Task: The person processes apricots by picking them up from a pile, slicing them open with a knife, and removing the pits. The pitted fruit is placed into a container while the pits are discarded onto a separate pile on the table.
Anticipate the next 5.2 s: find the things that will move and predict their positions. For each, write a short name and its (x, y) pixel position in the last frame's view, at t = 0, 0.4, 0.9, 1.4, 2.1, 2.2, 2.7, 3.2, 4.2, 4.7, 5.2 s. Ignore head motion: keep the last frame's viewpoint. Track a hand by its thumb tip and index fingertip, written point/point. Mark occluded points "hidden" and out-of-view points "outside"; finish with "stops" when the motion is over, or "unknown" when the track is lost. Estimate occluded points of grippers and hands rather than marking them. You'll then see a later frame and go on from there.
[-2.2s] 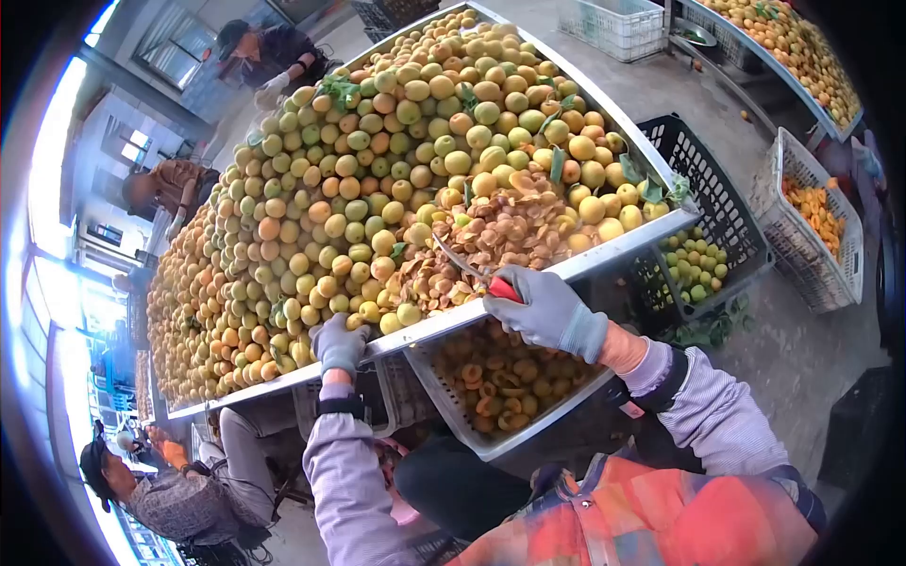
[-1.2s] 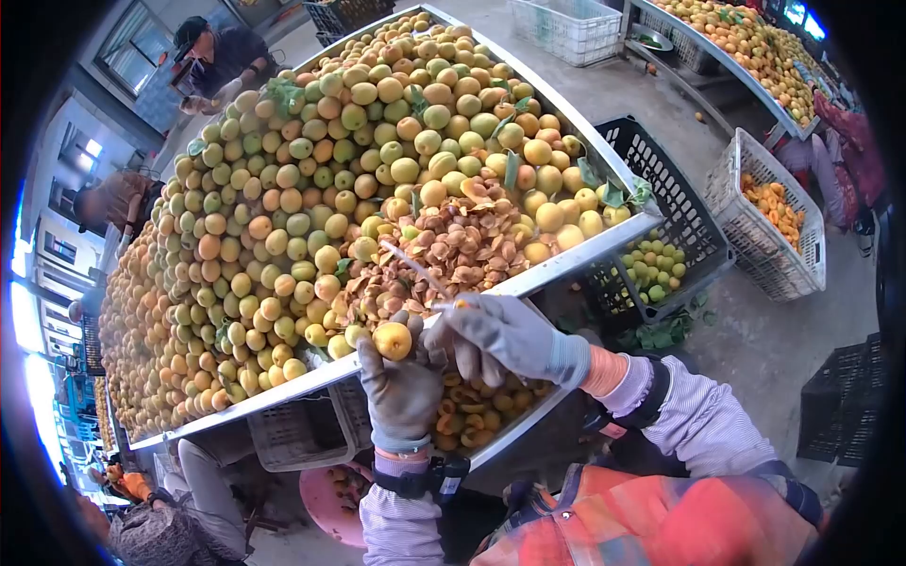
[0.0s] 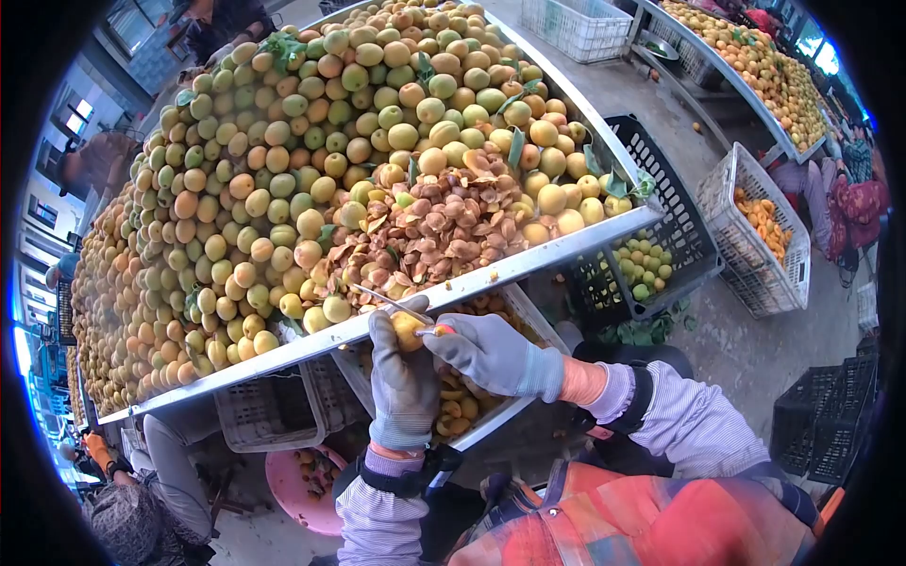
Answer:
red-handled curved knife: (428, 324) (428, 328) (434, 320) (430, 315) (436, 310) (437, 307) (433, 311) (430, 316) (439, 321) (436, 327) (436, 337)
yellow apricot: (406, 330) (407, 332) (407, 329) (392, 324) (397, 301) (393, 300) (385, 303) (392, 303) (398, 303) (406, 306) (414, 311)
left hand: (370, 320)/(421, 301) (374, 322)/(418, 305) (370, 314)/(417, 298) (356, 312)/(395, 277) (369, 311)/(389, 276) (365, 311)/(388, 281) (352, 308)/(387, 291) (363, 315)/(393, 285) (404, 317)/(389, 277) (394, 316)/(417, 284) (398, 318)/(420, 291)
right hand: (429, 343)/(434, 355) (421, 345)/(434, 345) (451, 306)/(441, 370) (427, 331)/(447, 367) (435, 322)/(452, 362) (439, 318)/(457, 363) (436, 323)/(457, 369) (439, 332)/(444, 368) (436, 327)/(451, 369) (432, 340)/(435, 356) (430, 351)/(437, 366)

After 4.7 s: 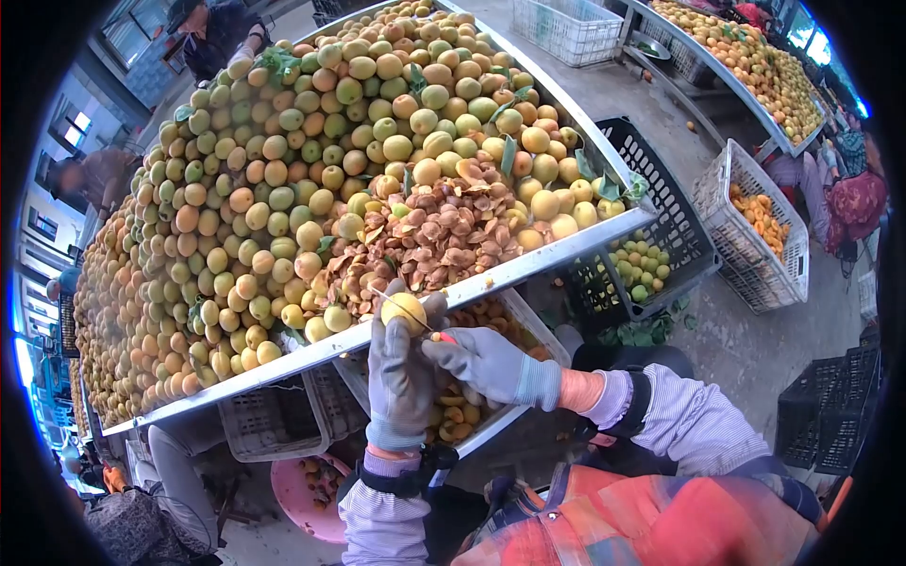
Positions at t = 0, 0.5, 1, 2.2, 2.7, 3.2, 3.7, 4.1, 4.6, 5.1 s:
red-handled curved knife: (433, 334) (434, 343) (438, 340) (457, 294) (455, 290) (471, 292) (439, 307) (431, 324) (431, 324) (443, 309)
yellow apricot: (403, 314) (411, 318) (417, 315) (440, 332) (396, 337) (403, 336) (415, 337) (425, 339) stops
left hand: (392, 324)/(413, 292) (396, 326)/(417, 299) (402, 322)/(435, 308) (466, 342)/(424, 299) (367, 330)/(412, 314) (368, 331)/(416, 313) (386, 341)/(419, 312) (396, 335)/(424, 311) (407, 337)/(427, 309) (398, 329)/(434, 304)
right hand: (430, 346)/(433, 362) (428, 357)/(436, 372) (434, 353)/(438, 354) (440, 307)/(446, 308) (452, 312)/(438, 330) (447, 313)/(457, 320) (430, 352)/(446, 314) (434, 365)/(436, 309) (436, 361)/(433, 315) (440, 337)/(453, 313)

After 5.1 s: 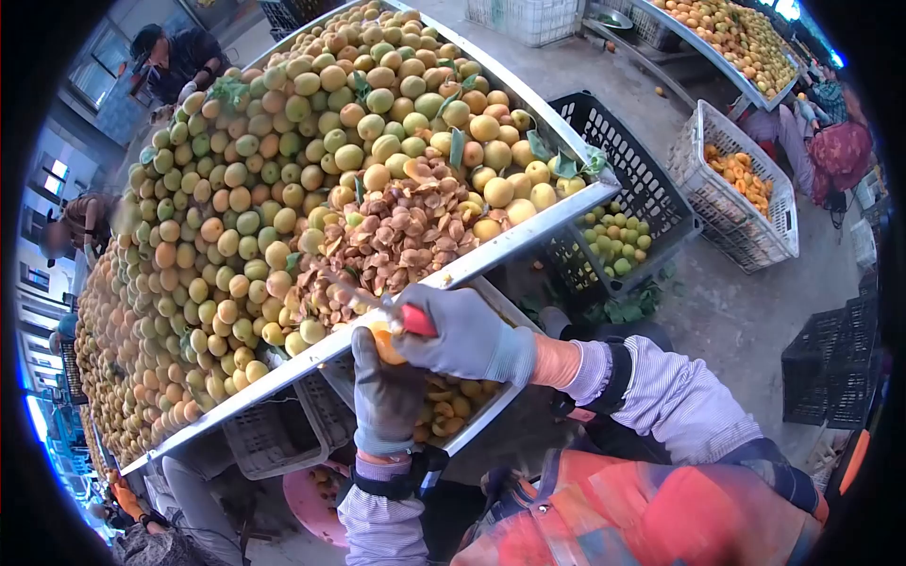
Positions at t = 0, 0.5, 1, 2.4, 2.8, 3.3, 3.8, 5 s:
red-handled curved knife: (395, 313) (435, 205) (412, 258) (381, 343) (381, 337) (386, 332) (385, 346) (391, 345)
yellow apricot: (386, 342) (398, 364) hidden hidden hidden hidden hidden hidden
yellow-orange apricot: (279, 283) (279, 283) (277, 286) (339, 328) (348, 324) (362, 321) (345, 321) (362, 323)
left hand: (356, 336)/(390, 308) (415, 373)/(393, 346) (272, 288)/(260, 285) (319, 349)/(327, 300) (326, 341)/(342, 297) (350, 334)/(357, 297) (328, 333)/(345, 297) (350, 329)/(369, 303)
right hand: (395, 340)/(406, 315) (407, 227)/(408, 219) (387, 274)/(403, 279) (378, 357)/(393, 385) (376, 350)/(394, 377) (387, 347)/(402, 377) (380, 361)/(396, 384) (389, 355)/(395, 368)

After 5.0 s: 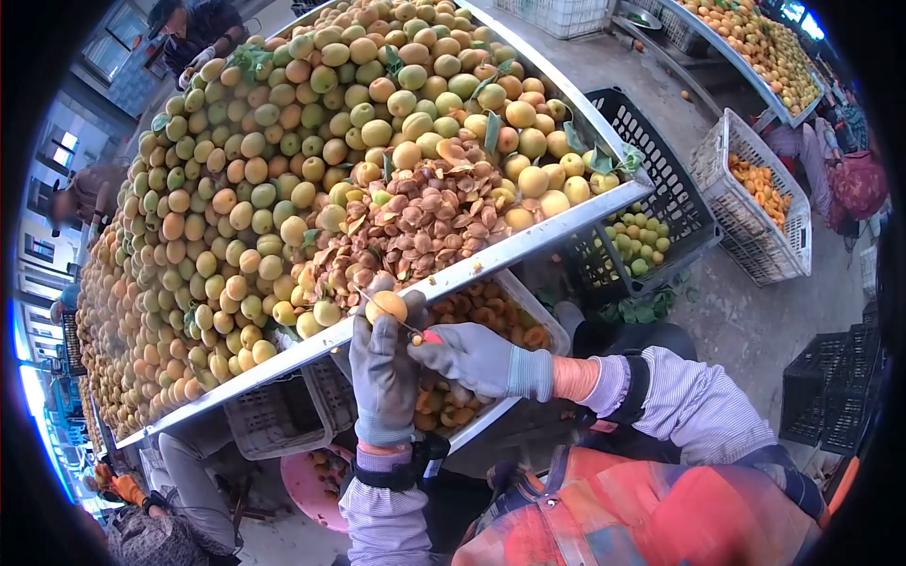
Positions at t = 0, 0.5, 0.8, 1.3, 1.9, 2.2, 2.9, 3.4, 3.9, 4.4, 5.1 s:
red-handled curved knife: (416, 334) (419, 338) (418, 327) (420, 336) (410, 332) (435, 293) (491, 215) (442, 261) (467, 225) (499, 159) (440, 238)
yellow-orange apricot: (386, 308) (392, 317) (393, 306) (398, 315) (379, 324) (372, 330) (447, 357) (456, 368) (450, 358) (414, 300) (398, 258)
left hand: (375, 315)/(394, 288) (355, 315)/(406, 306) (370, 310)/(406, 294) (366, 316)/(411, 301) (346, 322)/(406, 312) (341, 324)/(382, 293) (464, 348)/(451, 327) (476, 365)/(461, 337) (414, 328)/(474, 358) (375, 274)/(431, 290) (352, 240)/(410, 238)
right hand: (414, 345)/(417, 358) (414, 358)/(429, 369) (418, 344)/(429, 360) (415, 357)/(423, 362) (407, 354)/(417, 364) (412, 310)/(424, 333) (446, 283)/(433, 235) (401, 281)/(405, 310) (444, 221)/(436, 268) (453, 165)/(440, 201) (410, 257)/(433, 240)

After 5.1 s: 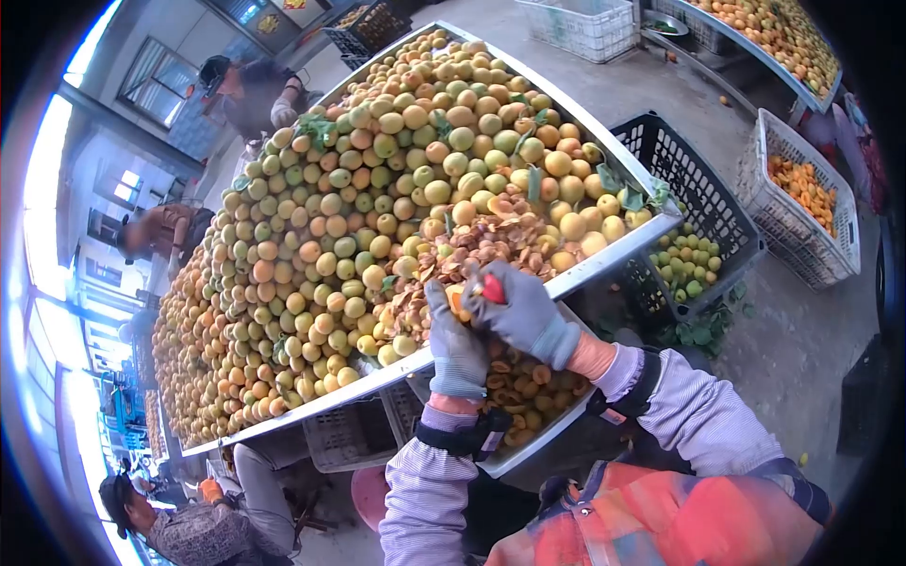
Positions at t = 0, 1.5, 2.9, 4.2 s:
red-handled curved knife: (488, 286) (453, 327) (459, 349) (472, 336)
green apricot: hidden (317, 298) (423, 336) (456, 340)
left hand: (422, 289)/(468, 285) (330, 295)/(311, 294) (395, 345)/(426, 314) (433, 344)/(460, 319)
right hand: (465, 301)/(484, 287) (453, 349)/(467, 349) (460, 361)/(467, 384) (471, 350)/(473, 347)

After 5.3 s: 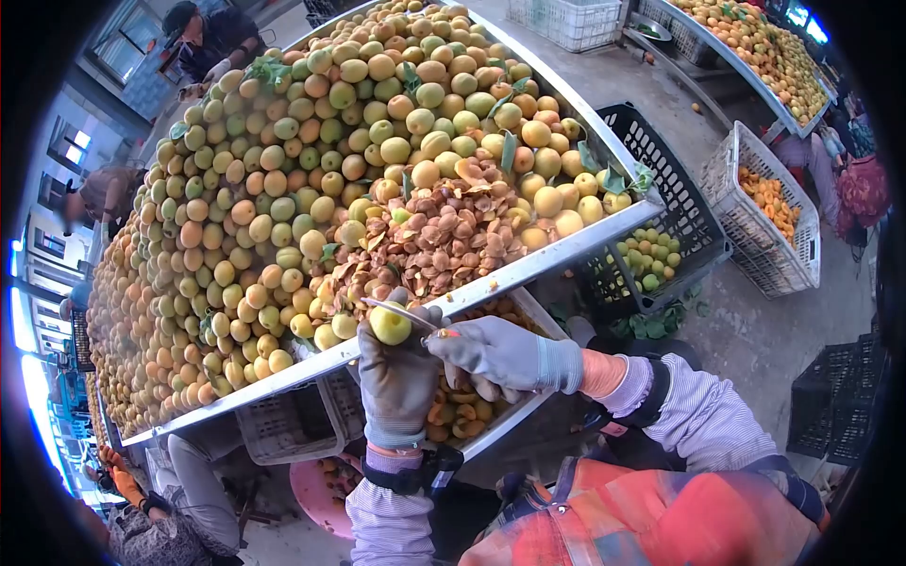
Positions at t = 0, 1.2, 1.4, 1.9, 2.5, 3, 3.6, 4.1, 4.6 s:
red-handled curved knife: (435, 328) (437, 337) (437, 338) (434, 347) (442, 347) (439, 345) (446, 343) stops
green apricot: (389, 323) (409, 319) (410, 319) (414, 325) (413, 317) (414, 322) stops
left hand: (356, 328)/(399, 295) (395, 330)/(416, 295) (395, 330)/(411, 297) (382, 329)/(429, 304) (398, 327)/(425, 300) (400, 327)/(423, 303) (413, 328)/(425, 310) (418, 328)/(427, 303) (409, 325)/(413, 298)
right hand: (435, 337)/(452, 374) (434, 345)/(442, 376) (430, 354)/(446, 380) (426, 360)/(435, 372) (433, 362)/(447, 376) (434, 360)/(442, 368) stops

